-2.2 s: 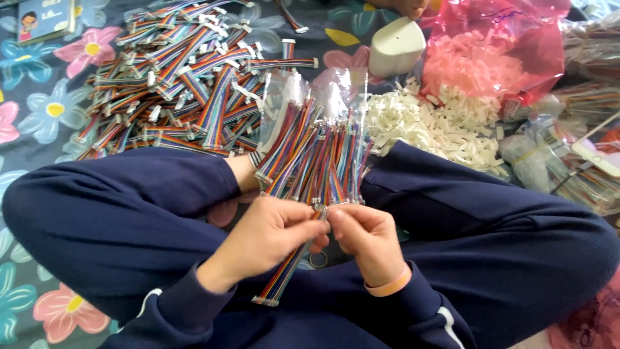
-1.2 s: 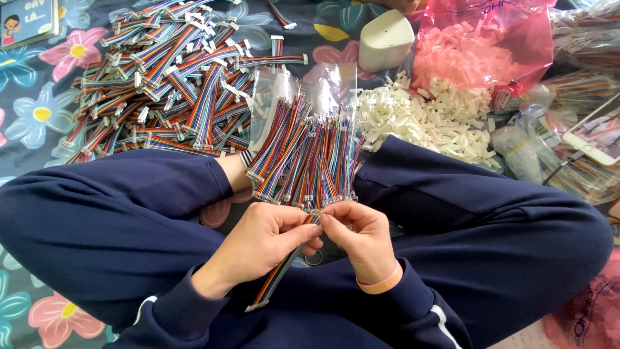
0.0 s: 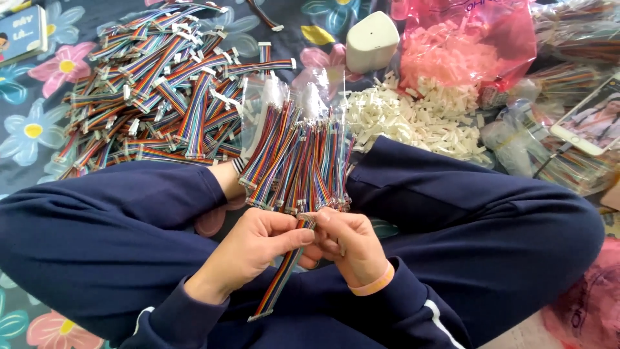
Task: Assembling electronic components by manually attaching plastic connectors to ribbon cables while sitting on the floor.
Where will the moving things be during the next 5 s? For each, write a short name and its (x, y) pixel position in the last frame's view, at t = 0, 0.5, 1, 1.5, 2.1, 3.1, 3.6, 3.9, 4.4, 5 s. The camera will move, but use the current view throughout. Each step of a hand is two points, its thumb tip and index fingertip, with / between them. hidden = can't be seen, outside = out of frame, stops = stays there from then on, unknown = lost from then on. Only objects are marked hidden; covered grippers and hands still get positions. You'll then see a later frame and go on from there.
rainbow ribbon cable: (284, 269) (286, 269) (272, 245) (270, 265) (260, 263) (256, 264) (257, 262) (255, 262) stops
white plastic connector: hidden hidden (329, 230) (311, 229) (303, 235) (311, 240) stops
left hand: (307, 238)/(316, 248) (316, 238)/(323, 246) (305, 217)/(311, 227) (308, 241)/(312, 250) (295, 243)/(303, 252) (294, 257)/(298, 264) (295, 256)/(298, 263) (293, 255)/(293, 264) (291, 253)/(293, 263) (289, 259)/(291, 267)
right hand: (324, 218)/(309, 225) (316, 215)/(303, 223) (332, 227)/(317, 189) (312, 230)/(305, 213) (315, 238)/(302, 231) (319, 242)/(312, 237) (318, 243)/(310, 237) (318, 242)/(309, 236) (313, 245)/(307, 234) (311, 246)/(309, 240)

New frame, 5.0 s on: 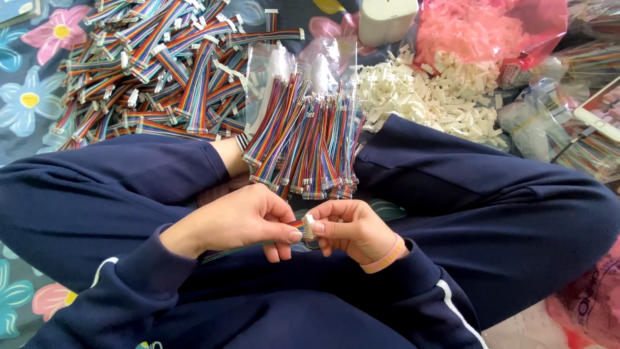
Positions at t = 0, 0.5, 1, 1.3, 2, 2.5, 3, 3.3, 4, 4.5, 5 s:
rainbow ribbon cable: (252, 244) (253, 243) (254, 237) (273, 217) (272, 221) (277, 222) (187, 112) (174, 104) stops
white plastic connector: (309, 223) (305, 222) (304, 223) (310, 211) (303, 215) (304, 219) (228, 110) (214, 105) stops
rainbow ribbon cable: hidden hidden hidden hidden hidden hidden hidden hidden (297, 180) (281, 187) (268, 179)
left hand: (291, 240)/(292, 248) (292, 237)/(291, 248) (289, 233)/(287, 253) (289, 224)/(280, 239) (290, 224)/(283, 241) (287, 224)/(274, 235) (218, 136)/(215, 117) (256, 178)/(251, 189) (301, 207)/(310, 227) (288, 173)/(299, 182) (250, 134)/(267, 137)
right hand: (314, 228)/(311, 222) (305, 231)/(306, 222) (302, 228)/(303, 220) (309, 217)/(310, 208) (305, 219)/(305, 212) (304, 222)/(303, 216) (315, 204)/(311, 198) (314, 201)/(308, 200) (293, 222)/(297, 232) (288, 233)/(295, 243) (289, 237)/(289, 247)

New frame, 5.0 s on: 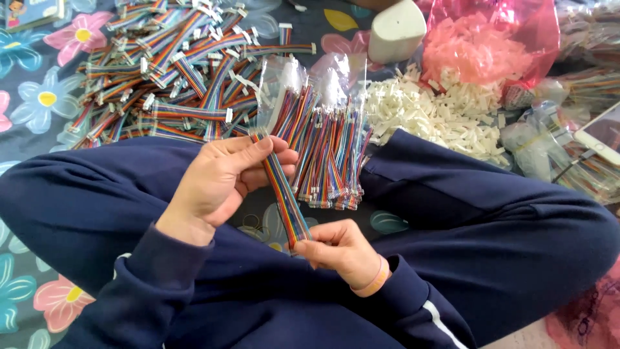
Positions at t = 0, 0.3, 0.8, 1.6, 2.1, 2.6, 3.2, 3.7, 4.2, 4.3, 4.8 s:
rainbow ribbon cable: (281, 189) (283, 244) (289, 259) (274, 259) (271, 257) (267, 263) (265, 256) (263, 254) stops
white plastic connector: hidden hidden hidden (319, 220) (313, 231) (317, 238) (320, 236) (319, 235) (318, 235) (318, 232) (318, 227)
left hand: (268, 145)/(283, 149) (307, 207)/(315, 215) (325, 224)/(332, 233) (312, 239)/(320, 247) (310, 251)/(313, 263) (307, 258)/(309, 270) (307, 250)/(304, 263) (306, 248)/(302, 261) stops
right hand: (298, 247)/(298, 257) (329, 215)/(313, 216) (328, 209)/(315, 209) (328, 223)/(315, 205) (324, 236)/(311, 217) (327, 240)/(317, 236) (330, 236)/(319, 233) (331, 235)/(318, 231) (324, 239)/(317, 232) (324, 237)/(318, 231) (320, 232)/(318, 227)

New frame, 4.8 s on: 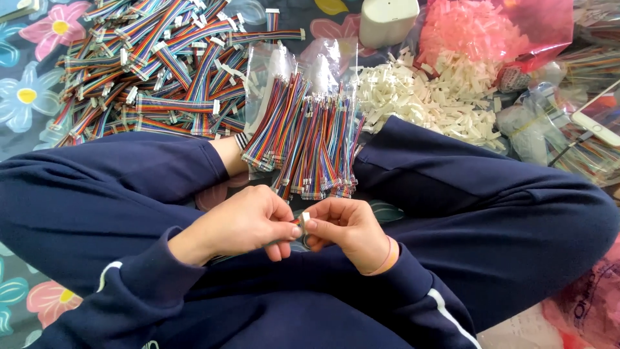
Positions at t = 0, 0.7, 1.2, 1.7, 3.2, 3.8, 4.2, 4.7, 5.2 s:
rainbow ribbon cable: (252, 246) (259, 239) (275, 229) (277, 228) (271, 218) (272, 217) (267, 221) (276, 221) (279, 219)
white plastic connector: (305, 220) (306, 220) (307, 216) (310, 214) (309, 213) (305, 207) (305, 209) (300, 216) (301, 212)
left hand: (290, 238)/(289, 251) (284, 227)/(293, 238) (290, 210)/(279, 223) (289, 206)/(271, 217) (286, 223)/(280, 237) (295, 221)/(287, 234) (296, 219)/(282, 228) (287, 221)/(272, 231) (289, 219)/(283, 226)
right hand: (307, 225)/(305, 220) (306, 224)/(305, 217) (307, 219)/(307, 214) (311, 217)/(308, 211) (310, 218)/(308, 212) (310, 213)/(307, 208) (310, 211)/(305, 206) (304, 217)/(302, 215) (309, 216)/(304, 213)

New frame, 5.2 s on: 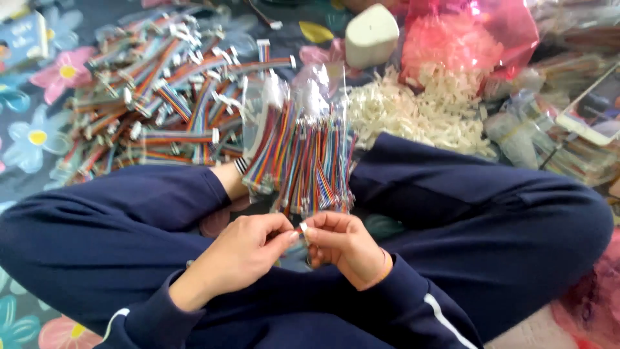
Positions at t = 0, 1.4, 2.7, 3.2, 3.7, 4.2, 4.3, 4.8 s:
rainbow ribbon cable: (283, 238) hidden (191, 114) stops
white plastic connector: (304, 230) hidden (221, 96) stops
rainbow ribbon cable: hidden hidden (294, 147) (298, 153) (313, 160) (303, 170) (304, 171) (285, 183)
handful of white plastic connectors: hidden hidden (454, 97) (444, 110) (354, 222) (344, 225) (343, 226) (335, 229)
left hand: (291, 241)/(286, 247) (207, 110)/(205, 93) (278, 171)/(271, 186) (273, 193)/(272, 203) (303, 204)/(298, 221) (309, 217)/(325, 207) (309, 215)/(323, 207) (291, 197)/(305, 202)
right hand: (310, 235)/(305, 233) (390, 114)/(388, 101) (456, 76)/(440, 73) (453, 91)/(442, 80) (334, 200)/(322, 206) (318, 225)/(315, 230) (316, 225)/(313, 229) (305, 235)/(305, 244)

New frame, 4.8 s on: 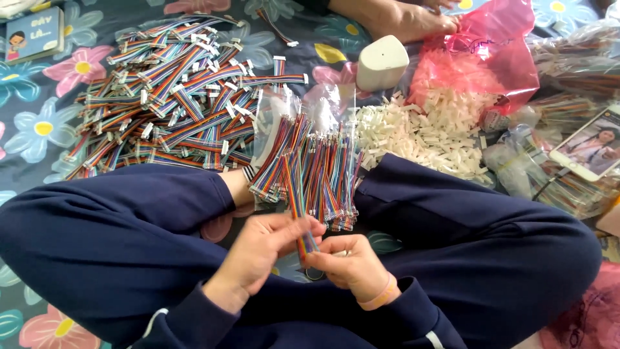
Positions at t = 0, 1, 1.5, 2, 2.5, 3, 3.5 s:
rainbow ribbon cable: (296, 206) (292, 271) (294, 276) (291, 274) (310, 265) (291, 270) (286, 274)
handful of white plastic connectors: (342, 255) (363, 235) (361, 238) (357, 236) (369, 236) (354, 249) (353, 251)
left hand: (303, 221)/(315, 226) (324, 240)/(332, 246) (325, 242)/(336, 246) (325, 240)/(334, 244) (334, 241)/(345, 241) (326, 236)/(334, 243) (324, 238)/(332, 241)
right hand: (311, 259)/(311, 268) (336, 220)/(327, 226) (336, 222)/(328, 228) (335, 220)/(326, 226) (339, 223)/(334, 230) (344, 214)/(344, 238) (344, 216)/(347, 242)

